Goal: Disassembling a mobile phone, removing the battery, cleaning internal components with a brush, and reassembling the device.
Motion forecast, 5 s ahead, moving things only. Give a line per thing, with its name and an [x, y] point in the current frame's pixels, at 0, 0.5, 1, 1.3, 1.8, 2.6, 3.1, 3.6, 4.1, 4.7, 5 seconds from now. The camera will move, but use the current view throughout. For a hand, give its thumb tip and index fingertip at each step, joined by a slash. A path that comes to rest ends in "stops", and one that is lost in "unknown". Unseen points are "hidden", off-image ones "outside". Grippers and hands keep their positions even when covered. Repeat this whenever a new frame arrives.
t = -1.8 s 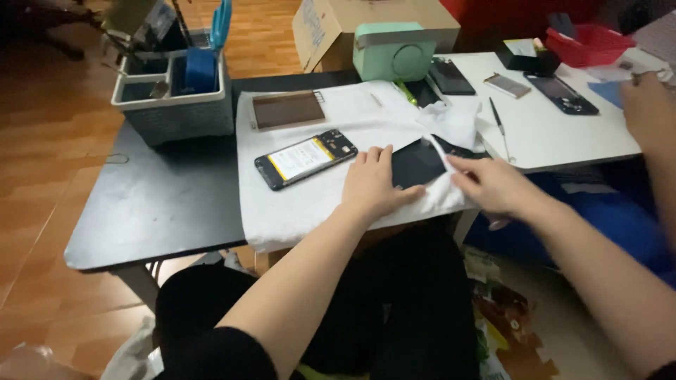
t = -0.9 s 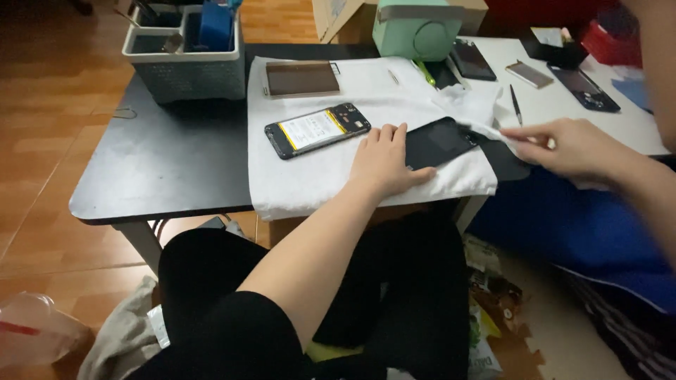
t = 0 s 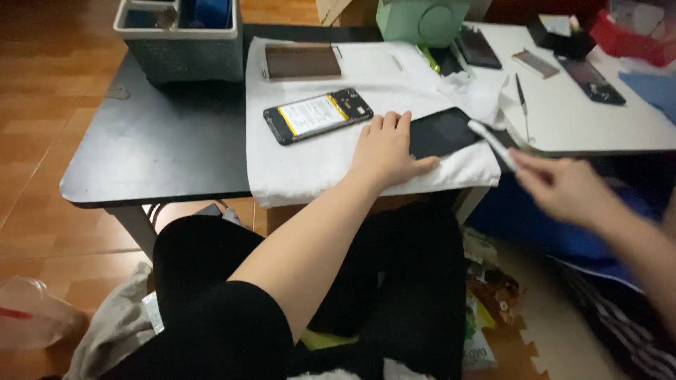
white toothbrush: [500, 147] [505, 146] [490, 144] [477, 137] [470, 135] [471, 137] [486, 140] [495, 147] [465, 153] [471, 132] [464, 131]
left hand: [437, 160]/[408, 112] [438, 160]/[408, 113] [439, 161]/[408, 114] [438, 160]/[408, 113] [438, 162]/[408, 113] [440, 160]/[408, 111] [438, 161]/[407, 113] [438, 161]/[406, 112] [439, 161]/[406, 110] [439, 161]/[405, 109] [423, 171]/[405, 102]
right hand: [522, 176]/[510, 154] [532, 173]/[516, 150] [516, 171]/[500, 150] [504, 162]/[487, 143] [489, 160]/[474, 140] [495, 171]/[486, 150] [511, 166]/[495, 147] [520, 177]/[506, 155] [495, 184]/[477, 162] [494, 156]/[479, 137] [481, 150]/[468, 132]

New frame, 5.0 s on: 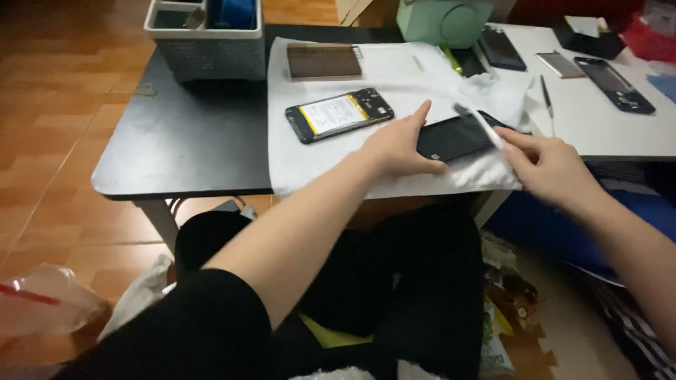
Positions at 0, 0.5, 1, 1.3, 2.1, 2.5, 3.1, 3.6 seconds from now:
white toothbrush: [489, 130] [462, 145] [474, 141] [480, 147] [503, 145] [495, 166] [461, 161] [445, 156]
right hand: [506, 149]/[493, 131] [478, 168]/[466, 149] [492, 163]/[480, 144] [498, 174]/[488, 154] [529, 178]/[517, 156] [521, 196]/[509, 172] [485, 191]/[467, 165] [469, 179]/[449, 159]

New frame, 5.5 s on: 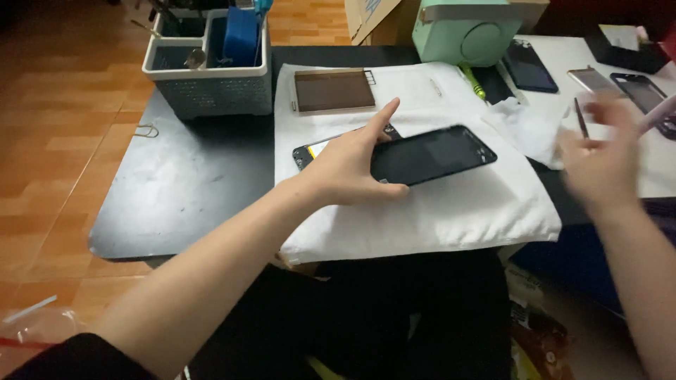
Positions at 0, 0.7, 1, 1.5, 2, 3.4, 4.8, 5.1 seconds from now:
black phone back cover: [431, 155] [364, 144] [361, 149] [357, 150] [361, 136] [391, 140] [388, 126] [386, 125]
black smartphone body: [343, 149] [343, 149] [360, 153] [356, 153] [359, 139] [391, 141] [388, 128] [386, 130]
left hand: [405, 189]/[398, 97] [323, 142]/[319, 133] [318, 158]/[306, 139] [321, 164]/[309, 147] [317, 113]/[311, 135] [396, 84]/[370, 129] [372, 138]/[371, 129] [374, 136]/[372, 125]
right hand: [580, 133]/[599, 103] [420, 123]/[413, 124] [412, 126]/[409, 133] [392, 127]/[409, 140] [403, 95]/[403, 116] [445, 83]/[433, 125] [398, 135]/[398, 133] [399, 138]/[400, 135]

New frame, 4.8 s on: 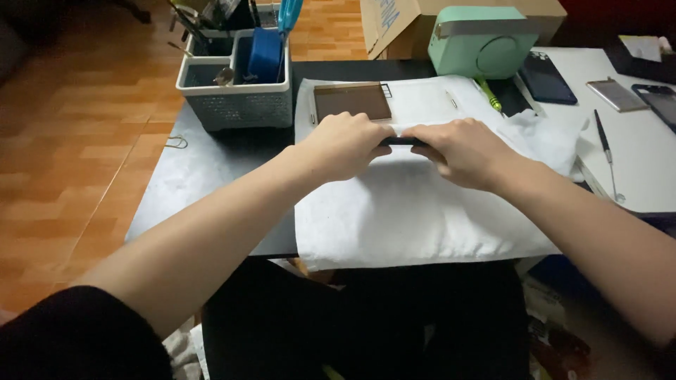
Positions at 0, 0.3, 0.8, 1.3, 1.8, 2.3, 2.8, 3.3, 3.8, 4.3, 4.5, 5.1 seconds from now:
black smartphone body: [400, 141] [399, 143] [411, 142] [392, 148] [397, 147] [393, 113] [392, 113] [367, 147] [361, 161] stops
small SIM card tray: [387, 92] [387, 92] [387, 92] [387, 92] [387, 92] [387, 92] [387, 92] [387, 92] [387, 92] [399, 96] [396, 79] [392, 114]
left hand: [385, 150]/[384, 142] [387, 149]/[385, 139] [388, 129]/[397, 115] [414, 126]/[417, 121] [378, 125]/[375, 132] [343, 110]/[340, 104] [365, 135]/[363, 135] [332, 131]/[331, 132] [325, 140]/[326, 141] stops
right hand: [411, 147]/[411, 146] [411, 150]/[412, 148] [441, 136]/[430, 125] [430, 136]/[421, 131] [447, 129]/[440, 124] [445, 122]/[438, 117] [426, 119]/[430, 110] [404, 146]/[407, 144] [395, 102]/[394, 94] [398, 106]/[410, 100] [401, 86]/[404, 78] [396, 119]/[388, 102]

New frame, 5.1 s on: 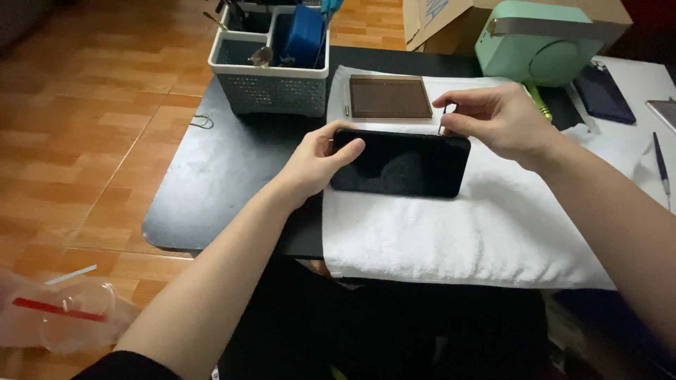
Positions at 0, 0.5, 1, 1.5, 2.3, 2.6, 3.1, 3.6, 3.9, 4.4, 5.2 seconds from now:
black smartphone body: [399, 164] [400, 163] [396, 162] [398, 162] [441, 179] [419, 181] [436, 179] [427, 183] [434, 180] [432, 187] [432, 188]
white cleaning wipe: [610, 151] [610, 151] [610, 151] [610, 151] [632, 147] [474, 174] [430, 172] [481, 172] [449, 170] [406, 177] [403, 198]
left hand: [363, 140]/[365, 134] [365, 139]/[363, 137] [364, 138]/[360, 139] [369, 132]/[368, 136] [420, 201]/[400, 150] [412, 212]/[389, 147] [409, 218]/[388, 146] [407, 216]/[388, 146] [408, 215]/[391, 144] [381, 206]/[386, 135] [388, 212]/[386, 131]
right hand: [444, 122]/[438, 102] [452, 137]/[442, 114] [451, 146]/[450, 125] [484, 130]/[480, 120] [654, 133]/[660, 108] [453, 182]/[455, 154] [402, 197]/[404, 164] [439, 171]/[467, 150] [399, 176]/[425, 153] [366, 197]/[367, 175] [370, 217]/[354, 193]

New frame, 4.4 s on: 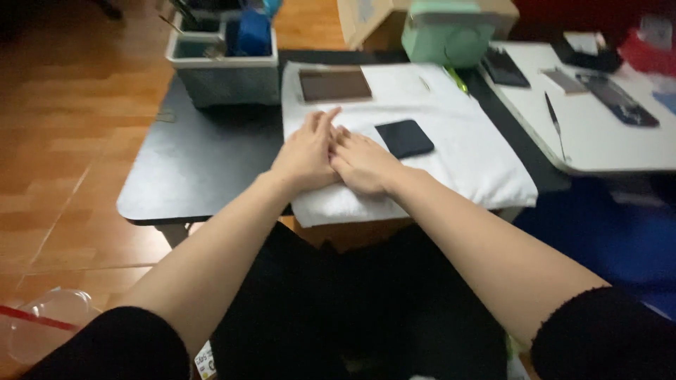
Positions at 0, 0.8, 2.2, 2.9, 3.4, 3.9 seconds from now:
white cleaning wipe: [361, 138] [353, 152] [362, 138] [353, 150] [408, 144] [447, 122]
left hand: [343, 166]/[340, 105] [350, 171]/[340, 102] [354, 172]/[336, 112] [357, 175]/[336, 91] [362, 176]/[335, 93] [361, 137]/[339, 89]
right hand: [329, 156]/[329, 143] [333, 164]/[319, 153] [325, 143]/[343, 132] [327, 159]/[317, 139] [393, 151]/[390, 133] [461, 99]/[451, 114]

